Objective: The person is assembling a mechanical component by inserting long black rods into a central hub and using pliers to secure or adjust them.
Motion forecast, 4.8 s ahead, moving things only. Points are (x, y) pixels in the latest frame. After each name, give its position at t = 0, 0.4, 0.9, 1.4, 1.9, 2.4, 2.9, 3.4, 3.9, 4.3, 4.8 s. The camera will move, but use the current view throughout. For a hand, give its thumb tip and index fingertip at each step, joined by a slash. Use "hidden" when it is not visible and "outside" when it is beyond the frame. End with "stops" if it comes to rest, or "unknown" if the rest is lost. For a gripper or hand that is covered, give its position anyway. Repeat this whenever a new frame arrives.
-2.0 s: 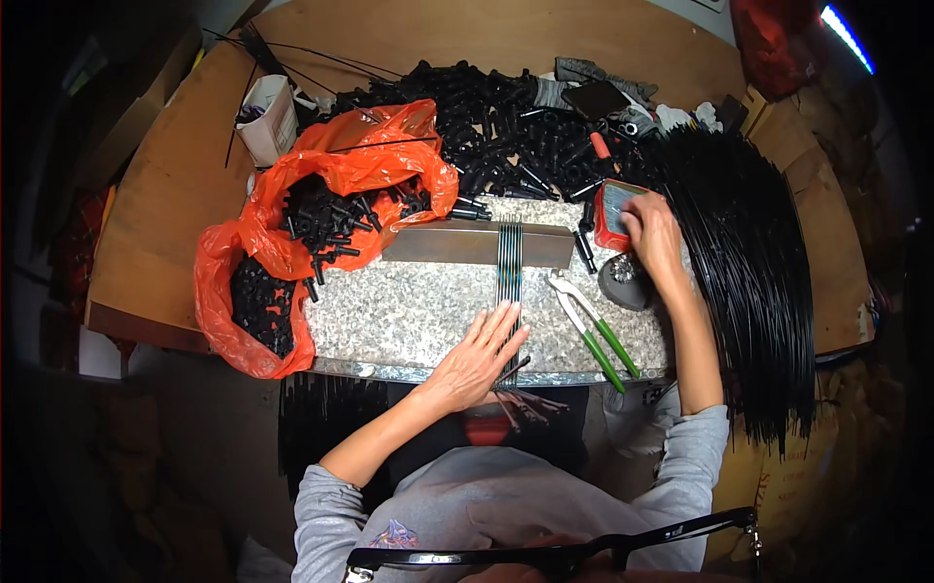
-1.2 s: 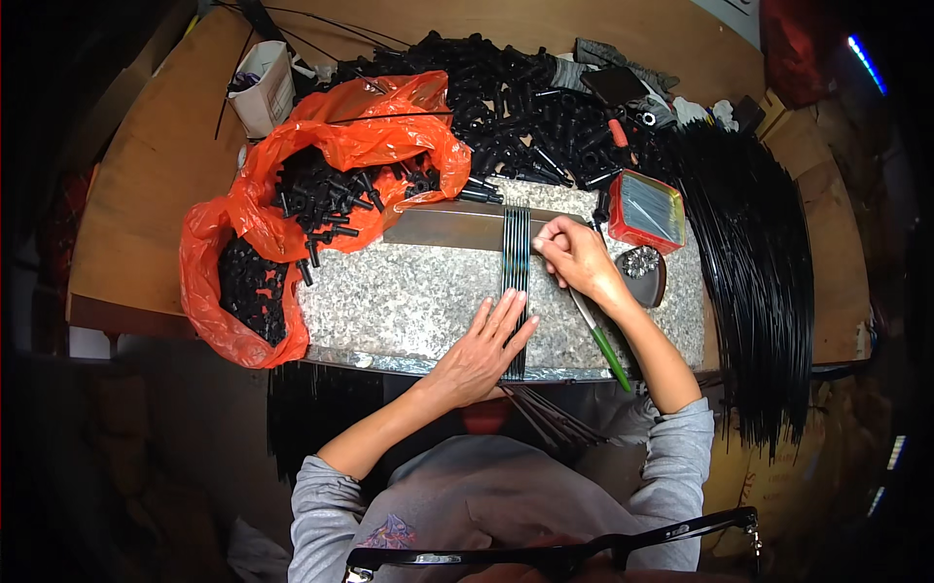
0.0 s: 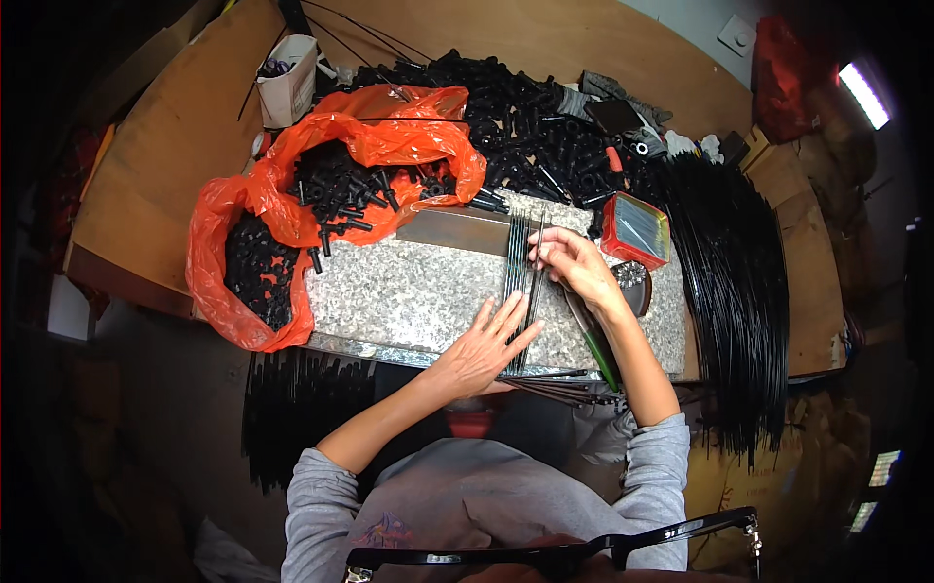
right hand: (543, 248)/(534, 242) (541, 200)/(533, 216) (536, 216)/(537, 231) (539, 219)/(539, 231) (543, 216)/(539, 235) (548, 219)/(545, 238) (553, 222)/(550, 238) (559, 232)/(550, 220) (650, 238)/(652, 236) (646, 239)/(648, 238) (642, 238)/(643, 237)

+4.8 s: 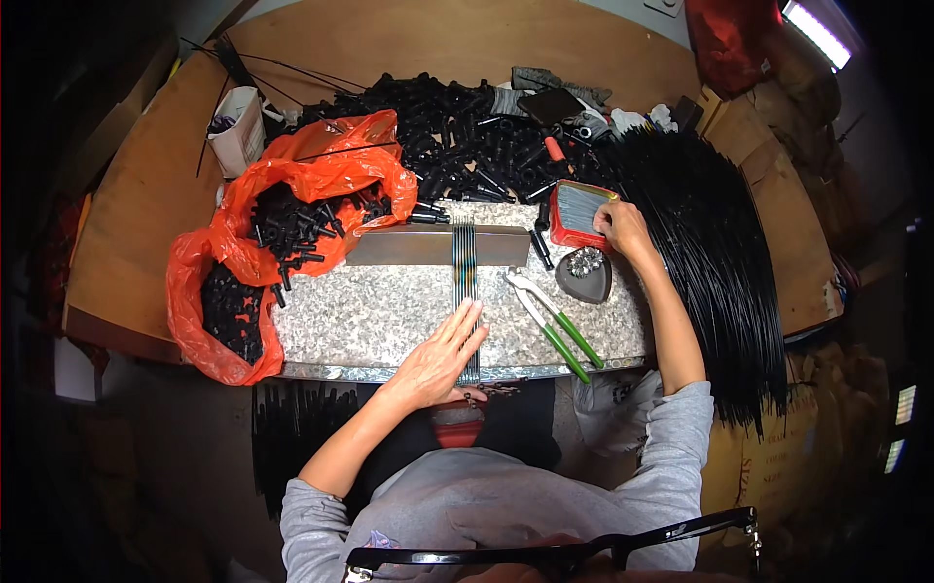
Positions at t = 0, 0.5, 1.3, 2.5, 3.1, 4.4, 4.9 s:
thin metal wire: hidden (510, 225) (485, 225) (472, 224) (475, 222) hidden hidden
left hand: (482, 396)/(484, 326) (460, 363)/(483, 320) (454, 379)/(487, 322) (471, 394)/(490, 323) (478, 393)/(489, 326) (476, 391)/(483, 326) (460, 389)/(490, 323)
right hand: (598, 221)/(600, 221) (527, 229)/(524, 221) (509, 229)/(501, 222) (503, 229)/(487, 218) (502, 226)/(484, 210) (606, 222)/(608, 220) (590, 211)/(588, 207)

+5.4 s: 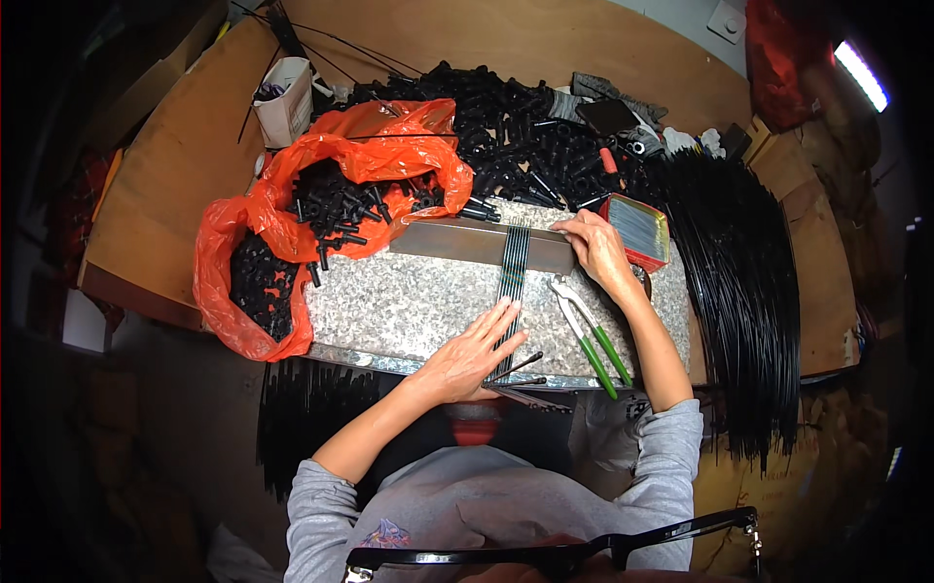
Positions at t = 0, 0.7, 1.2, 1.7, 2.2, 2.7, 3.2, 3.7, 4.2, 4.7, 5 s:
bundle of long black rods: (511, 302) (511, 301) (511, 300) (511, 300) (512, 300) (513, 304) (510, 337) (515, 354) (527, 351) (515, 350) (509, 355)
thin metal wire: (541, 229) (541, 229) (534, 226) (525, 226) (520, 224) hidden hidden hidden hidden hidden hidden
thin metal wire: hidden hidden hidden hidden hidden hidden hidden hidden hidden (619, 256) (562, 331)
left hand: (484, 390)/(529, 329) (496, 391)/(529, 331) (495, 392)/(527, 331) (493, 392)/(527, 330) (503, 392)/(525, 330) (508, 388)/(529, 327) (505, 381)/(526, 327) (506, 390)/(522, 350) (521, 384)/(538, 370) (519, 353)/(536, 324) (517, 338)/(532, 306)
right hand: (571, 237)/(559, 227) (569, 233)/(559, 225) (569, 231)/(553, 219) (561, 225)/(542, 217) (538, 217)/(530, 206) (552, 237)/(554, 223) (504, 391)/(512, 380) (500, 391)/(500, 380) (642, 238)/(645, 235) (631, 258)/(631, 250) (600, 346)/(594, 337)

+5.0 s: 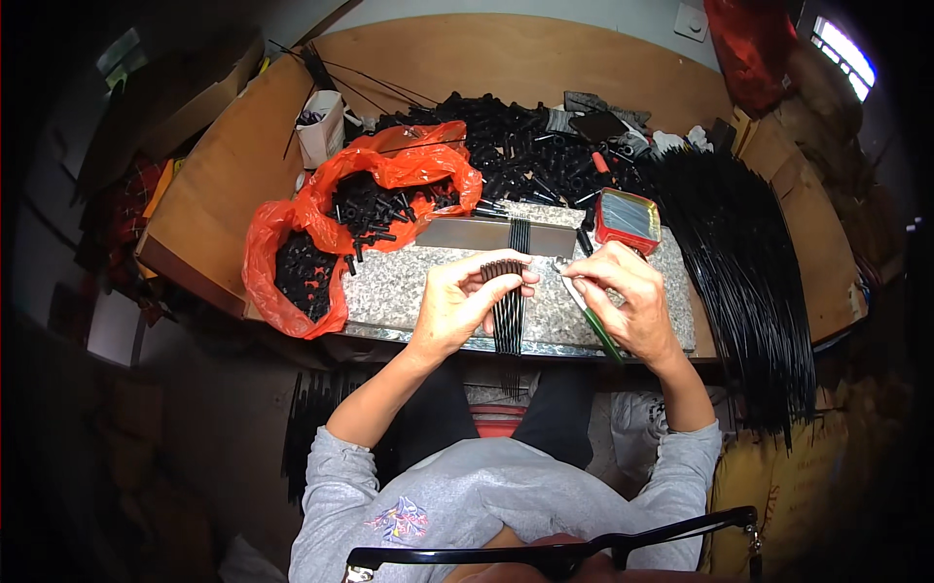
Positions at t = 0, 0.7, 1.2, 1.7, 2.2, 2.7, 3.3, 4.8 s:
bundle of long black rods: (509, 296) (507, 297) (508, 299) (524, 304) (520, 306) (519, 322) (697, 400) (562, 360)
left hand: (514, 279)/(526, 255) (513, 280)/(525, 260) (515, 284)/(526, 264) (531, 293)/(553, 282) (535, 302)/(547, 283) (516, 362)/(536, 324) (606, 401)/(629, 386) (514, 353)/(591, 344)
right hand: (585, 283)/(576, 272) (583, 285)/(574, 274) (580, 287)/(571, 276) (575, 288)/(571, 273) (569, 290)/(564, 261) (525, 378)/(517, 363) (657, 498)/(661, 467) (536, 366)/(519, 355)

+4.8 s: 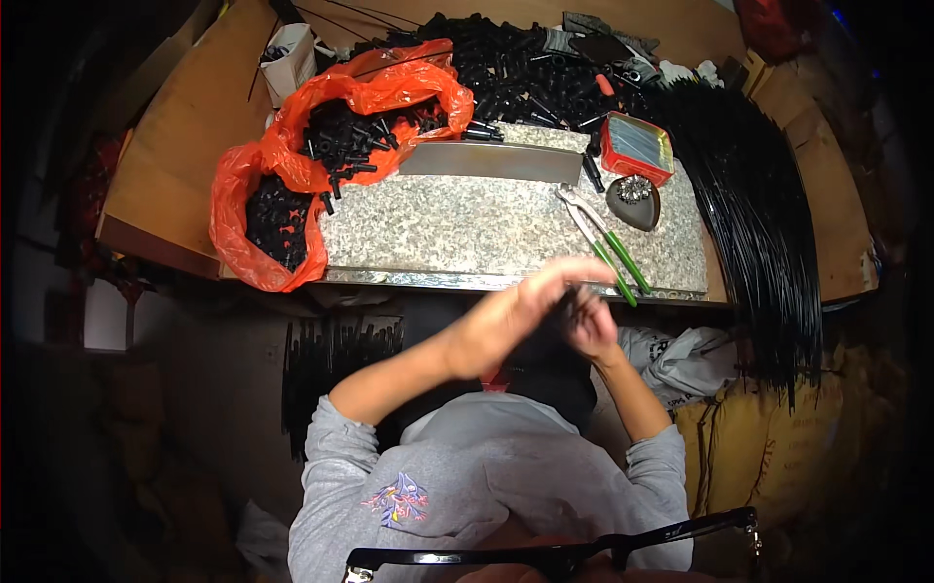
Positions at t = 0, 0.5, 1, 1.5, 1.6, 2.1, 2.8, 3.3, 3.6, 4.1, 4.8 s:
bundle of long black rods: (578, 302) (512, 382) (509, 386) (509, 396) (508, 396) (510, 413) (508, 408) stops
slim black plastic hub: hidden hidden hidden (367, 161) (399, 184) (498, 276) (497, 272) (496, 275) (491, 276) stops
left hand: (534, 301)/(615, 285) (503, 277)/(503, 273) (483, 253)/(490, 250) (369, 167)/(367, 160) (410, 193)/(408, 186) (496, 277)/(503, 258) (498, 268)/(503, 245) (496, 274)/(501, 257) (490, 275)/(495, 258) (497, 297)/(495, 275) (495, 297)/(490, 282)
right hand: (543, 306)/(523, 292) (514, 298)/(500, 299) (507, 299)/(503, 295) (510, 293)/(505, 296) (510, 297)/(505, 300) (512, 308)/(502, 300) (511, 305)/(501, 289) (509, 306)/(500, 305) (505, 305)/(495, 298) (508, 304)/(507, 284) (501, 308)/(495, 295)

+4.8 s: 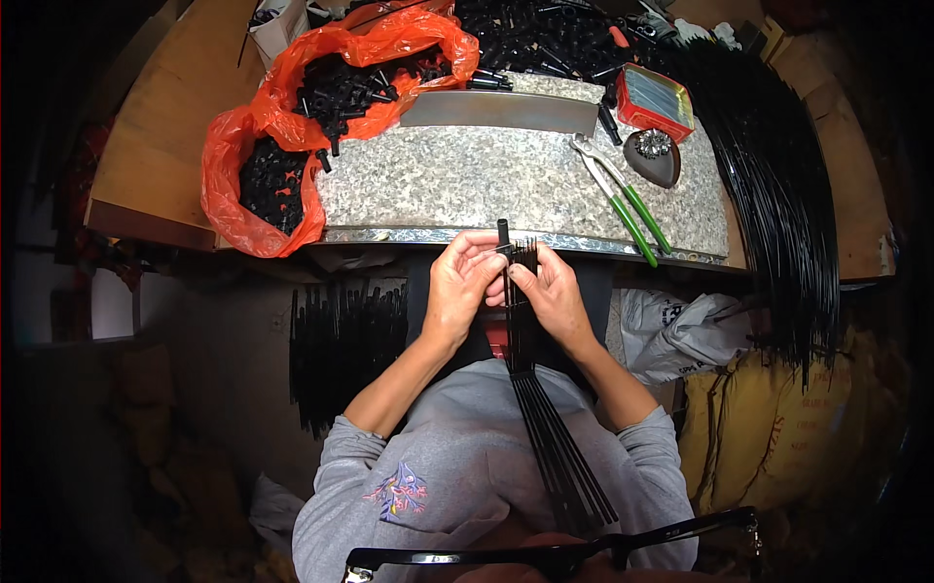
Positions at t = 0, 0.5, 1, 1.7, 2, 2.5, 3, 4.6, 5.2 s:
bundle of long black rods: (522, 373) (524, 377) (520, 369) (510, 341) (508, 351) (518, 370) stops
slim black plastic hub: (504, 239) (494, 249) (502, 244) (502, 219) (501, 223) (539, 230) hidden hidden hidden
black plastic cap sleeve: hidden (495, 78) (495, 78) (487, 76) (520, 69) (559, 200) (565, 216) (539, 208) (533, 209)
left hand: (506, 255)/(500, 239) (493, 259)/(495, 243) (495, 256)/(511, 250) (486, 230)/(503, 227) (489, 230)/(500, 229) (525, 241)/(536, 241) (546, 250)/(553, 251) (519, 240)/(543, 237) (514, 238)/(540, 238)
right hand: (513, 267)/(506, 254) (505, 274)/(483, 273) (514, 270)/(486, 268) (496, 85)/(500, 78) (534, 83)/(527, 74) (581, 206)/(567, 186) (563, 222)/(556, 189) (546, 249)/(551, 244) (543, 248)/(548, 244)

